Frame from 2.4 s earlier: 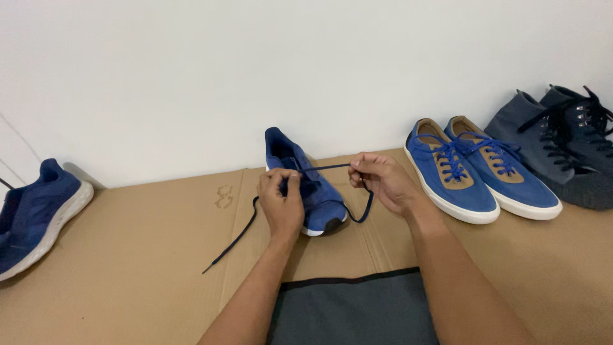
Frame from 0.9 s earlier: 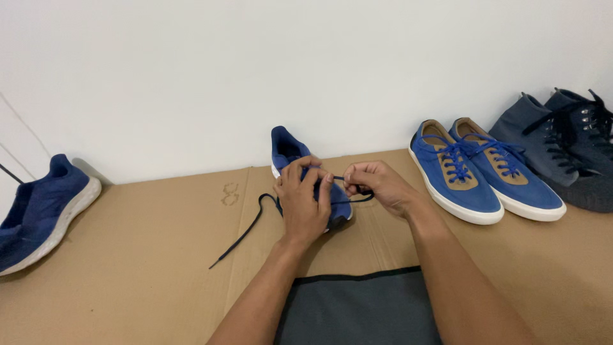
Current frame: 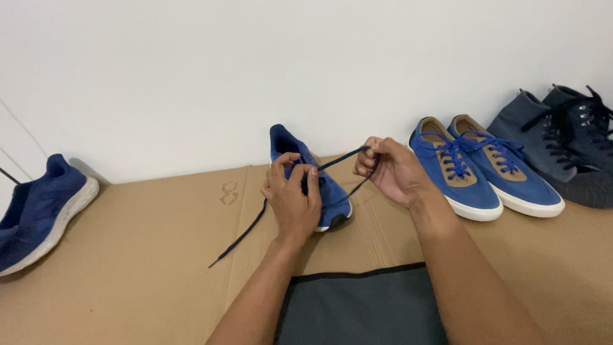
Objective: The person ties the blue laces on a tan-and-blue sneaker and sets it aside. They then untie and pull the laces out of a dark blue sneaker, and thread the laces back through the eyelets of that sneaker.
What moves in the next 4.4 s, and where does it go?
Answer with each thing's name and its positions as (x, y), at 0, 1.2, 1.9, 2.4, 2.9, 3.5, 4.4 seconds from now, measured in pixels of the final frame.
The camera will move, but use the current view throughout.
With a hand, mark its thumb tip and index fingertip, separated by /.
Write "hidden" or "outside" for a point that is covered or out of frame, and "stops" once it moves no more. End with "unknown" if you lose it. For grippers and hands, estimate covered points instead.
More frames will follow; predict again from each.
dark navy shoelace: (335, 161) (351, 184) (332, 168) (351, 157) (332, 163) (360, 151) (352, 162)
left hand: (314, 172)/(314, 169) (322, 173)/(319, 173) (321, 174)/(320, 174) (313, 173)/(311, 174) (324, 172)/(320, 173) (292, 169)/(289, 172) (326, 179)/(322, 176)
right hand: (374, 145)/(375, 157) (393, 154)/(407, 139) (325, 165)/(320, 171) (385, 135)/(386, 141) (334, 157)/(335, 163) (418, 132)/(417, 140) (384, 141)/(389, 150)

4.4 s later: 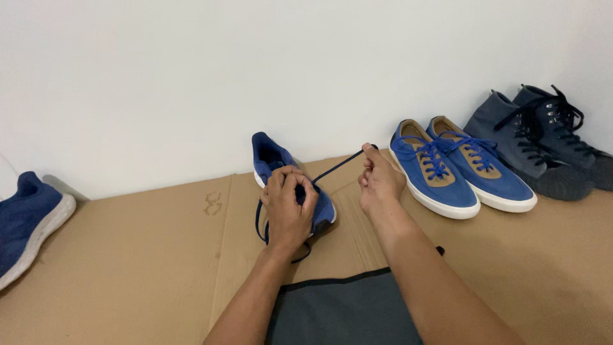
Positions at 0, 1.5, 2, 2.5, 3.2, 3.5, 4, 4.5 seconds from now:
dark navy shoelace: (335, 168) (342, 202) (314, 204) (336, 196) (369, 206) (366, 205) (346, 197) (377, 196)
left hand: (310, 186)/(307, 183) (276, 190)/(262, 186) (261, 191)/(265, 198) (279, 202)/(278, 199) (276, 200)/(275, 195) (286, 210)/(279, 199) (262, 189)/(265, 182) (265, 185)/(261, 173)
right hand: (366, 145)/(371, 154) (374, 144)/(376, 147) (316, 186)/(319, 185) (357, 159)/(356, 161) (287, 199)/(292, 198) (286, 198)/(291, 198) (341, 162)/(345, 164) (317, 170)/(322, 170)

